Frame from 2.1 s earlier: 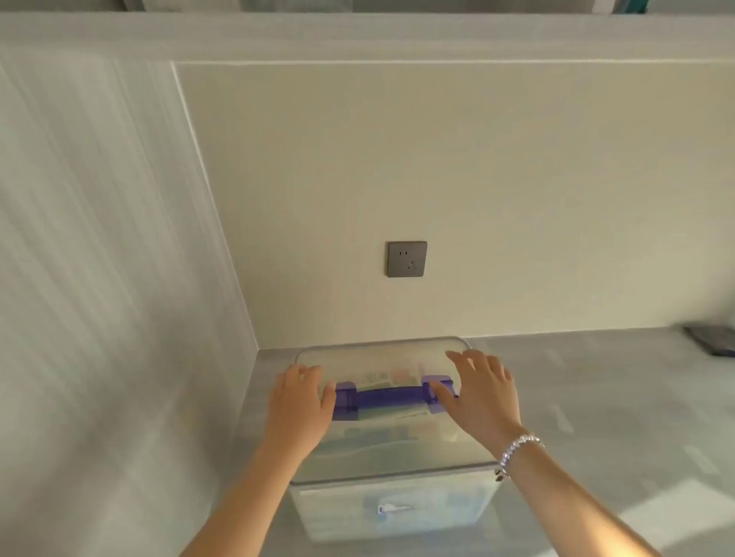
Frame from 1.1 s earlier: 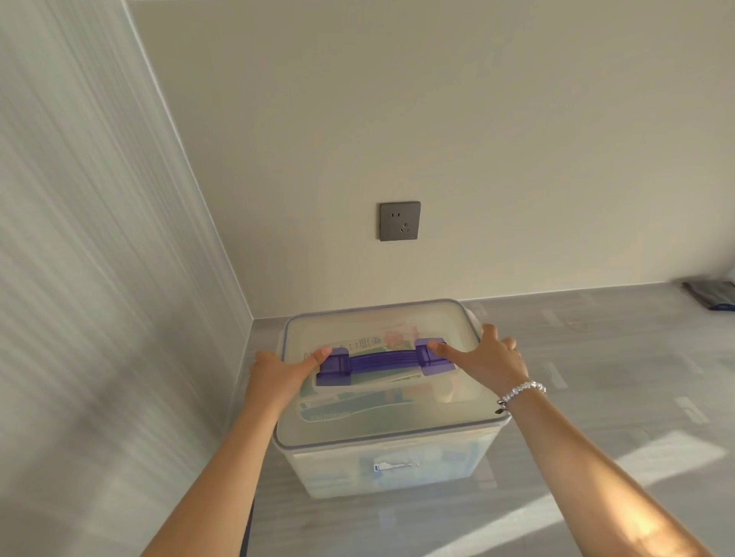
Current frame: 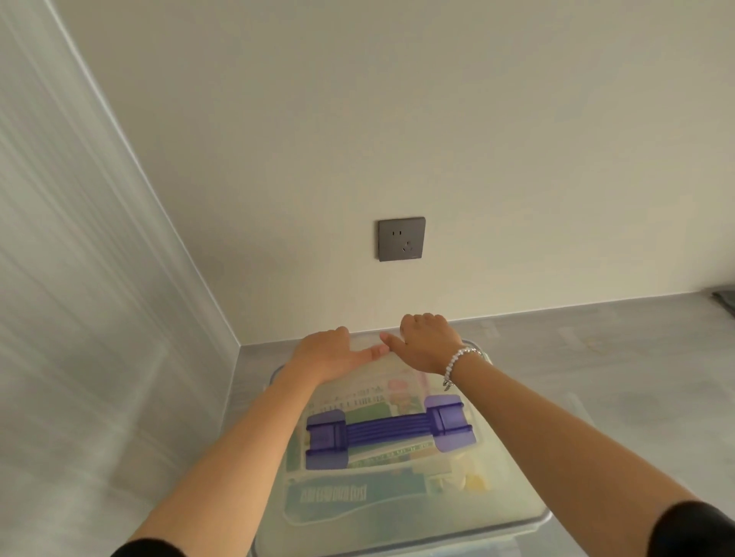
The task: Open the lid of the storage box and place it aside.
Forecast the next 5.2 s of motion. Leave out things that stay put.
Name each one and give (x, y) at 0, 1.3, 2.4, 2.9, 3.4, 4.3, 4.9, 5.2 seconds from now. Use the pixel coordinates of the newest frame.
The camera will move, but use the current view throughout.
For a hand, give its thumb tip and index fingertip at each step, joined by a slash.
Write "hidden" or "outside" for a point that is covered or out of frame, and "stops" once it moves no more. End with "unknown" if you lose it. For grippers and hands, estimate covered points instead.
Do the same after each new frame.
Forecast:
clear lid with purple handle: (390, 434) (389, 434) (389, 432) (388, 426) (415, 381) (662, 417) (612, 437) (618, 436)
left hand: (391, 348)/(348, 345) (335, 530)/(249, 523) (330, 515)/(286, 546) (293, 499)/(261, 500) (300, 458)/(275, 435) (614, 451)/(566, 432) (587, 491)/(525, 480) (611, 466)/(572, 446)
right hand: (383, 332)/(409, 331) (468, 515)/(540, 472) (470, 500)/(529, 495) (491, 482)/(538, 468) (551, 453)/(564, 423) outside (708, 477)/(724, 479) (701, 459)/(697, 451)

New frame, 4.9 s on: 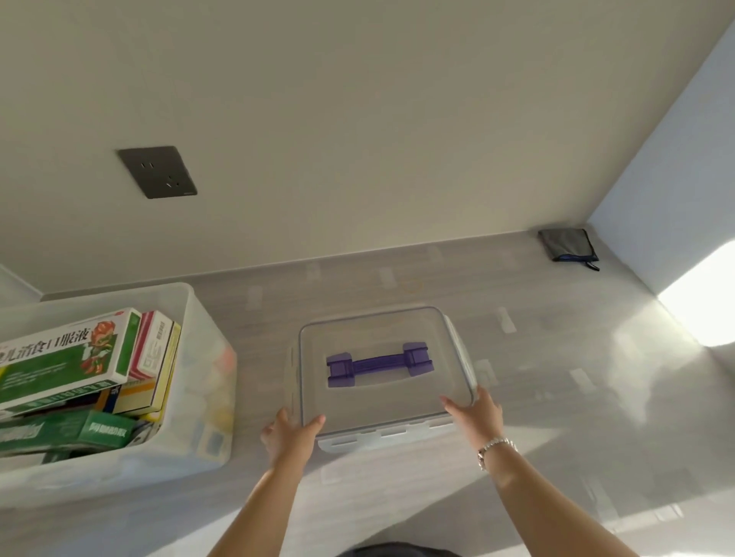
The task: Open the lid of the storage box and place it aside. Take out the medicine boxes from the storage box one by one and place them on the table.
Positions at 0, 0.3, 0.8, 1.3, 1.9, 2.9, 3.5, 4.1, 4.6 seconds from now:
large green and white medicine box with cartoon mascot: (63, 362) (63, 362) (63, 362) (58, 363) (63, 365) outside outside outside outside
left hand: (325, 416)/(285, 409) (322, 393)/(304, 378) (116, 375)/(126, 359) outside (4, 389)/(19, 373) outside outside outside outside
right hand: (439, 397)/(462, 399) (413, 383)/(424, 376) (197, 369)/(198, 364) (29, 386)/(70, 341) (56, 367)/(94, 356) outside/(50, 546) outside/(183, 532) outside (7, 432)/(39, 400)

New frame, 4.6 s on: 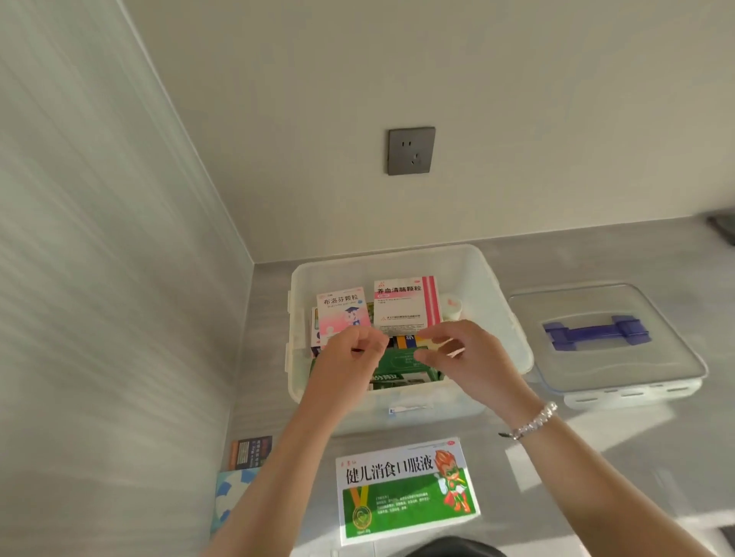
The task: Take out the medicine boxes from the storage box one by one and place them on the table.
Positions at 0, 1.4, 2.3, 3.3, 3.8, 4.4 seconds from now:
long dark green medicine box: (396, 366) (402, 472) (407, 481) stops
small pink ibuprofen box: (342, 312) (342, 312) (342, 312) (346, 311) (358, 312) (405, 358)
white medicine box with pink stripes: (407, 303) (407, 303) (407, 303) (401, 308) (407, 304) (495, 350)
left hand: (387, 333)/(390, 339) (344, 465)/(320, 460) (367, 440)/(367, 434) (362, 302)/(341, 315) (355, 308)/(333, 288) (404, 369)/(367, 323)
right hand: (414, 350)/(417, 330) (455, 443)/(460, 425) (442, 442)/(442, 423) (405, 305)/(427, 300) (416, 298)/(436, 276) (521, 354)/(523, 315)

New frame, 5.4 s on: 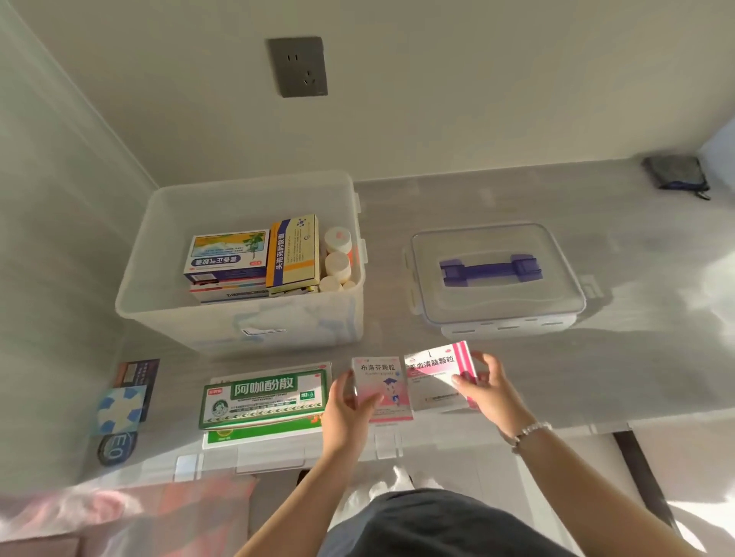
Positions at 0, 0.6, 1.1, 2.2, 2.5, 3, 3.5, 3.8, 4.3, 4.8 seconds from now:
medicine box with landscape picture and purple label: (227, 253) (227, 253) (227, 253) (250, 258) (252, 270) (253, 273) (244, 264) (230, 239) (243, 238) (375, 343)
yellow medicine box with blue stripe: (293, 251) (293, 251) (293, 251) (293, 256) (301, 256) (312, 256) (305, 253) (299, 257) (296, 256) (293, 256)
left hand: (382, 398)/(353, 372) (383, 379)/(361, 367) (282, 299)/(300, 286) (247, 231)/(244, 235) (258, 252)/(248, 241) (265, 253)/(250, 252) (250, 235)/(236, 231) (210, 198)/(210, 211) (218, 217)/(203, 215) (335, 345)/(318, 333)
right hand: (449, 381)/(466, 357) (435, 377)/(458, 350) (344, 297)/(343, 284) (284, 253)/(312, 236) (290, 256)/(321, 234) (303, 253)/(334, 234) (300, 253)/(328, 232) (300, 260)/(328, 237) (255, 225)/(260, 219) (398, 328)/(399, 309)

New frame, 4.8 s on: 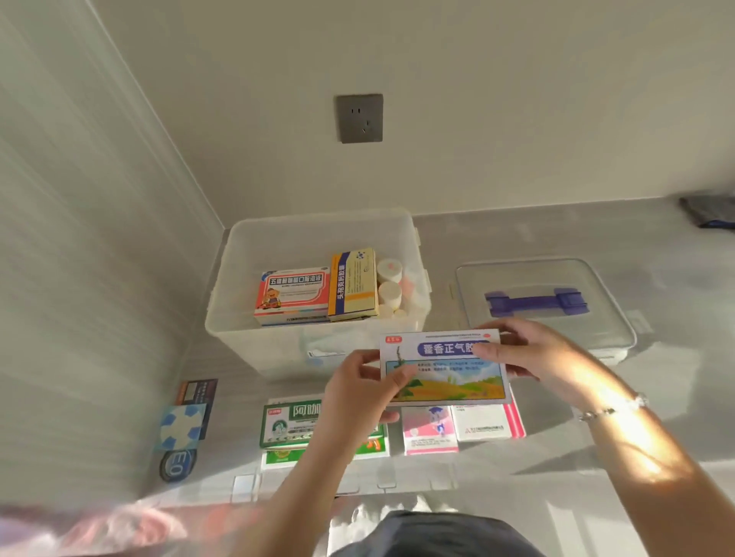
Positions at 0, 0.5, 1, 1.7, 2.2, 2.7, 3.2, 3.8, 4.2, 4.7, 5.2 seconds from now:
medicine box with landscape picture and purple label: (444, 368) (461, 412) (429, 397) stops
red and white medicine box with cartoon figure: (293, 291) (293, 291) (293, 291) (293, 291) (302, 295) (300, 297) (298, 294) (337, 253) (422, 291) (516, 387) (471, 397)
left hand: (413, 367)/(389, 356) (440, 411)/(412, 395) (422, 381)/(402, 369) (318, 265)/(319, 269) (293, 273)/(273, 276) (296, 283)/(296, 289) (294, 281)/(292, 290) (304, 258)/(293, 265) (356, 276)/(371, 292) (466, 388)/(458, 383) (434, 402)/(442, 404)
right hand: (476, 352)/(468, 335) (481, 397)/(488, 389) (472, 374)/(480, 364) (339, 272)/(341, 258) (306, 268)/(312, 256) (305, 275)/(313, 263) (309, 264)/(311, 257) (353, 228)/(354, 218) (452, 266)/(444, 257) (547, 363)/(541, 367) (487, 377)/(494, 379)

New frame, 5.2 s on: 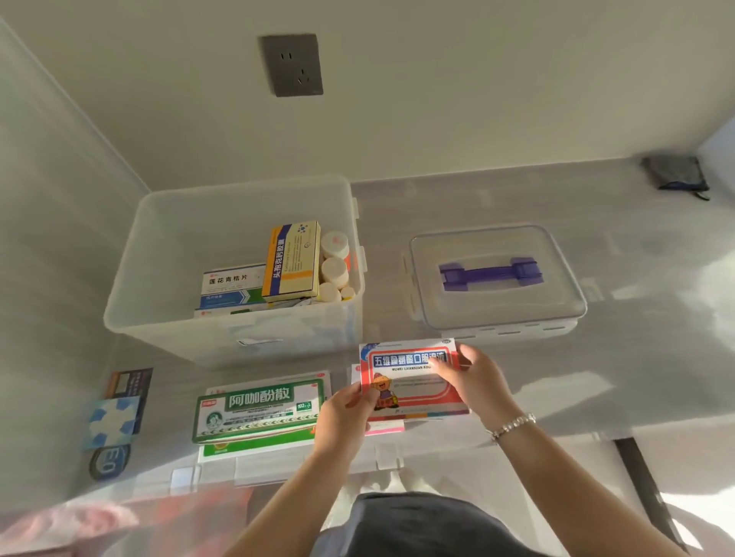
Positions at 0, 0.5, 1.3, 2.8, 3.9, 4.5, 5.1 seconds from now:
white, blue and green tablet box: (233, 287) (233, 287) (233, 287) (212, 232) (455, 353) (534, 358) (531, 376)
left hand: (374, 386)/(382, 388) (368, 372)/(356, 362) (227, 250)/(238, 251) (215, 205)/(210, 191) (420, 288)/(431, 301) (501, 345)/(486, 335) (513, 377)/(496, 362)
right hand: (430, 357)/(437, 359) (431, 352)/(453, 334) (259, 266)/(260, 251) (256, 242)/(267, 217) (467, 311)/(459, 325) (570, 361)/(566, 343) (556, 376)/(557, 366)

